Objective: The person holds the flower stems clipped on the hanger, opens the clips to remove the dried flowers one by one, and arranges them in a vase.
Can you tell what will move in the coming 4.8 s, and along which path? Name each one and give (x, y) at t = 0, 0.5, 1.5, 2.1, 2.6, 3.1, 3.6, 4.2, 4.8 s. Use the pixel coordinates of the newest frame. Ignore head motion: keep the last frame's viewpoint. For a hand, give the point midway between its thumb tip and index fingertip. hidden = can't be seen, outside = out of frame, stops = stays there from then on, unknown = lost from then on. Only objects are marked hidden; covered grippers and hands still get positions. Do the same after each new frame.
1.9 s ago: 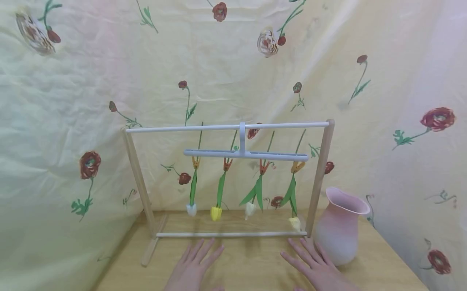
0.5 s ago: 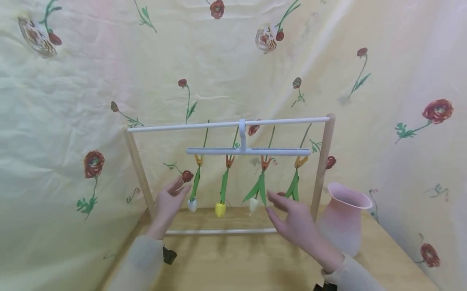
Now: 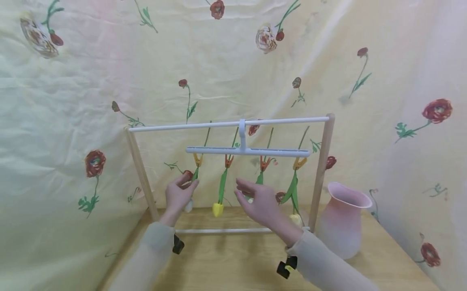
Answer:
pale blue-white tulip: (196, 176) (198, 176) (200, 186) (202, 188) (185, 204) (169, 245) (206, 257) (220, 253) (231, 250)
left hand: (201, 176) (203, 177) (211, 184) (212, 185) (192, 214) (172, 253) (205, 263) (219, 257) (225, 252)
right hand: (243, 186) (219, 172) (205, 160) (205, 159) (205, 157) (203, 159) (202, 162) (210, 174) (247, 230)

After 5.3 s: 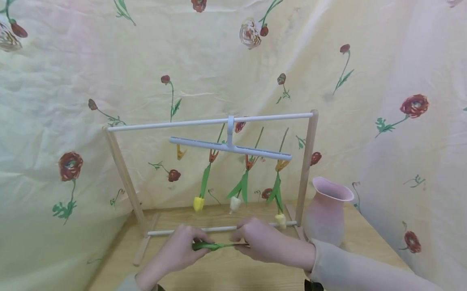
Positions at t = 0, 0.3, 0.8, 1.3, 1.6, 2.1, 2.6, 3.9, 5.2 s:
pale blue-white tulip: (223, 245) (225, 245) (228, 240) (235, 222) (245, 199) (321, 129) (342, 130) (330, 159) (318, 185)
left hand: (220, 250) (223, 248) (226, 244) (217, 228) (211, 223) (210, 218) (210, 218) (214, 182) (216, 179)
right hand: (242, 247) (246, 249) (250, 239) (261, 222) (273, 202) (330, 144) (347, 140) (337, 173) (339, 168)

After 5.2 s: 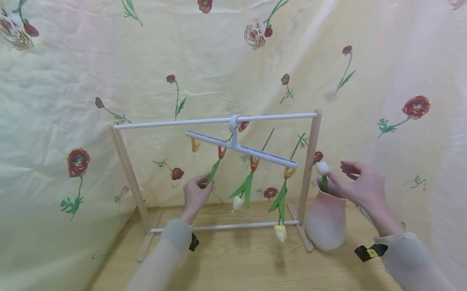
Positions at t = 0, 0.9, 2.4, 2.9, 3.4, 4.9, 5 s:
yellow tulip: (215, 170) (215, 171) (213, 178) (214, 182) (216, 183) (208, 207) (205, 215)
left hand: (219, 178) (221, 179) (221, 188) (223, 191) (225, 192) (212, 221) (210, 229)
right hand: (342, 168) (319, 155) (253, 165) (231, 167) (227, 160) stops

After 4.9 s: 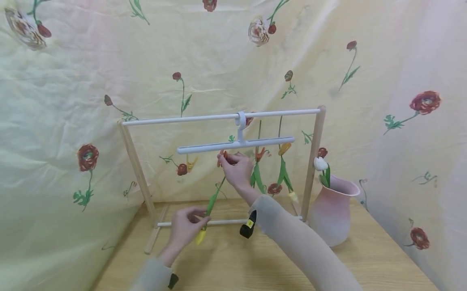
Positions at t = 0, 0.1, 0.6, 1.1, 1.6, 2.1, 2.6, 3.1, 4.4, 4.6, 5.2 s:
yellow tulip: (213, 201) (211, 208) (223, 239) (237, 245) (242, 242) (235, 238) (234, 240) (234, 239) (243, 232) (245, 227) (267, 187)
left hand: (217, 215) (215, 223) (216, 247) (227, 249) (231, 247) (230, 242) (229, 243) (230, 242) (234, 237) (234, 233) (239, 206)
right hand: (228, 156) (228, 156) (228, 157) (229, 161) (233, 185) (240, 229) (246, 242) (247, 239) (257, 234) (260, 229) (278, 194)

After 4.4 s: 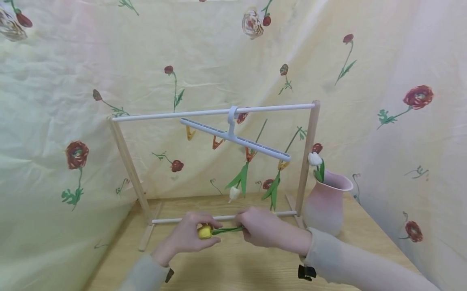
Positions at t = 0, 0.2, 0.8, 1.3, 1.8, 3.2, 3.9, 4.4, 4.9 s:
yellow tulip: (238, 229) (240, 224) (261, 184) (293, 152) (330, 131) (335, 151) (331, 166) (329, 169) (324, 174)
left hand: (229, 235) (229, 230) (234, 203) (240, 188) (249, 179) (255, 183) stops
right hand: (252, 230) (255, 226) (274, 190) (304, 158) (342, 128) (346, 149) (340, 168) (339, 175) (350, 160)

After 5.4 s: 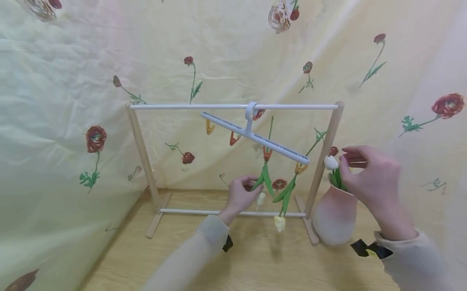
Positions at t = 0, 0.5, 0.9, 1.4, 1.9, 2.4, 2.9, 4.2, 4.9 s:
cream-white tulip with two spread leaves: (265, 172) (266, 172) (267, 172) (264, 175) (263, 176) (263, 176) (260, 189) (235, 221) (220, 228)
left hand: (270, 184) (271, 184) (272, 185) (272, 185) (271, 186) (271, 188) (262, 202) (224, 228) (204, 231)
right hand: (351, 154) (318, 172) (286, 169) (276, 155) (275, 152) (275, 152) (275, 153) (253, 194) (256, 220)

